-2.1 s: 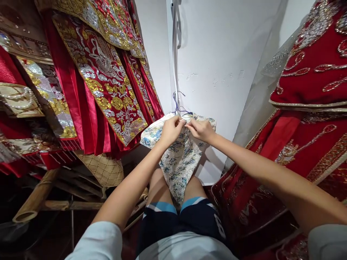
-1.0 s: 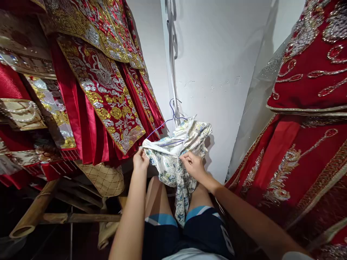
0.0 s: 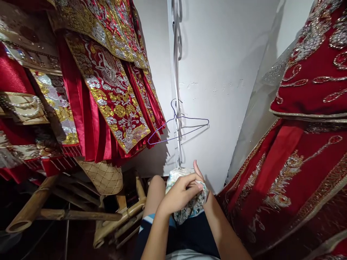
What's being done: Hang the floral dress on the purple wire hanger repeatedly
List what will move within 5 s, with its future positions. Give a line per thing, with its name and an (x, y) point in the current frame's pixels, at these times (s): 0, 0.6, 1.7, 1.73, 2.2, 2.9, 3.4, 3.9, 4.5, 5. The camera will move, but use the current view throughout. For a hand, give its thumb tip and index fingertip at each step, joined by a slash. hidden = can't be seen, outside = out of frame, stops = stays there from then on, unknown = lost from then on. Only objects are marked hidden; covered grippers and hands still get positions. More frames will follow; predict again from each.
white and blue floral dress: (187, 196) (186, 190) (179, 167) (179, 168) (183, 161) (180, 156) (136, 204) (174, 156) (176, 161) (173, 161)
purple wire hanger: (178, 127) (178, 127) (183, 128) (183, 127) (177, 119) (175, 114) (134, 152) (186, 118) (179, 127) (179, 127)
left hand: (205, 187)/(208, 190) (175, 197)/(167, 198) (155, 132)/(158, 127) (155, 132)/(158, 126) unknown
right hand: (188, 173)/(182, 168) (195, 167)/(195, 171) (199, 146)/(194, 144) (201, 145)/(196, 139) (209, 129)/(212, 132) (219, 116)/(215, 115) (178, 162)/(172, 132) (205, 135)/(208, 127) (191, 173)/(185, 172) (187, 172)/(190, 184)

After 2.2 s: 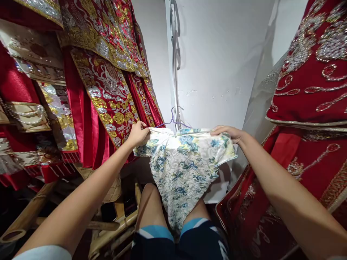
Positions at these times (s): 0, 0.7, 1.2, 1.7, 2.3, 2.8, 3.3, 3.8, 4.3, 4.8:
white and blue floral dress: (182, 168) (179, 162) (133, 213) (173, 163) (175, 168) (172, 168) (176, 162) (179, 162) (176, 160) (186, 171)
purple wire hanger: (176, 126) (174, 121) (132, 159) (184, 125) (178, 133) stops
right hand: (208, 136)/(211, 138) (218, 123)/(213, 121) (176, 170)/(170, 139) (204, 141)/(207, 133) (189, 181)/(184, 179) (185, 180)/(189, 192) (181, 170)/(181, 177) (182, 135)/(180, 141) (186, 146)/(187, 152) (196, 167)/(198, 174)

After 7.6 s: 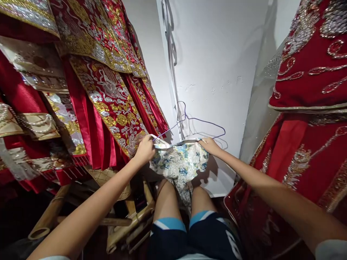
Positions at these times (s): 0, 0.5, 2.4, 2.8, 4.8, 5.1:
white and blue floral dress: (179, 165) (180, 168) (189, 165) (190, 157) (174, 168) (179, 173)
purple wire hanger: (188, 129) (187, 130) (181, 129) (182, 125) hidden (177, 131)
left hand: (152, 148)/(154, 146) (158, 146)/(160, 130) (154, 137)/(154, 139) (171, 122)/(171, 116) unknown
right hand: (197, 142)/(204, 145) (199, 144)/(204, 148) (220, 126)/(206, 135) (218, 122)/(208, 125) (200, 178)/(193, 182) (196, 177)/(198, 178)

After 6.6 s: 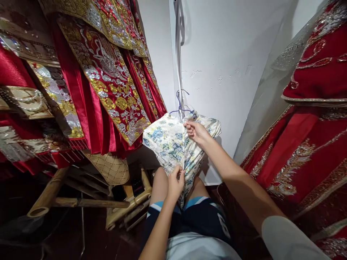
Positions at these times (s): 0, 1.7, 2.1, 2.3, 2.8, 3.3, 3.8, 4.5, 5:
white and blue floral dress: (180, 147) (188, 162) (190, 182) (190, 175) (193, 176) (184, 171) (179, 163) (184, 160) (185, 154)
purple wire hanger: (181, 113) (181, 113) (181, 113) (181, 113) (181, 113) (181, 113) (187, 120) (185, 117) (179, 113)
left hand: (184, 171)/(184, 175) (166, 154)/(166, 157) (206, 173)/(209, 172) (179, 150)/(179, 136) (185, 187)/(186, 173) (163, 166)/(158, 168) (149, 144)/(153, 145) (159, 123)/(162, 127) (149, 116)/(147, 119)
right hand: (185, 123)/(185, 125) (190, 167)/(194, 173) unknown

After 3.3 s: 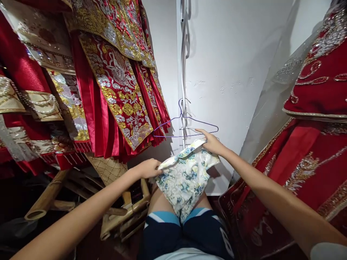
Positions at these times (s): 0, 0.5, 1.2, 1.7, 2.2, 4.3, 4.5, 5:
white and blue floral dress: (185, 178) (180, 170) (186, 167) (187, 161) (186, 159) (183, 159) (181, 153) (184, 159)
purple wire hanger: (184, 126) (190, 127) (188, 124) (183, 120) (182, 120) (195, 121) (184, 117) (186, 126)
left hand: (164, 172)/(159, 174) (151, 149)/(155, 150) (163, 129)/(165, 132) (153, 122)/(151, 124) (159, 126)/(158, 130) (161, 140)/(173, 140) (169, 147)/(170, 143) (187, 174)/(180, 164)
right hand: (203, 145)/(193, 133) (203, 141)/(200, 142) (215, 140)/(214, 122) (216, 129)/(217, 133) unknown

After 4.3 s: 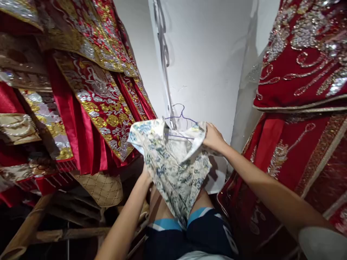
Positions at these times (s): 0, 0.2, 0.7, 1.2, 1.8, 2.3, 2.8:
purple wire hanger: (182, 126) (172, 123) (174, 132) stops
left hand: (151, 149)/(164, 147) (160, 154)/(161, 150) (180, 179)/(173, 170) (181, 182)/(174, 172) (182, 182)/(180, 174) (178, 182)/(178, 177) (178, 183)/(174, 178)
right hand: (195, 139)/(196, 127) (187, 138)/(185, 121) (188, 174)/(188, 181) (182, 177)/(184, 187) (181, 176)/(186, 185) (179, 161)/(184, 169) (179, 121)/(182, 128)

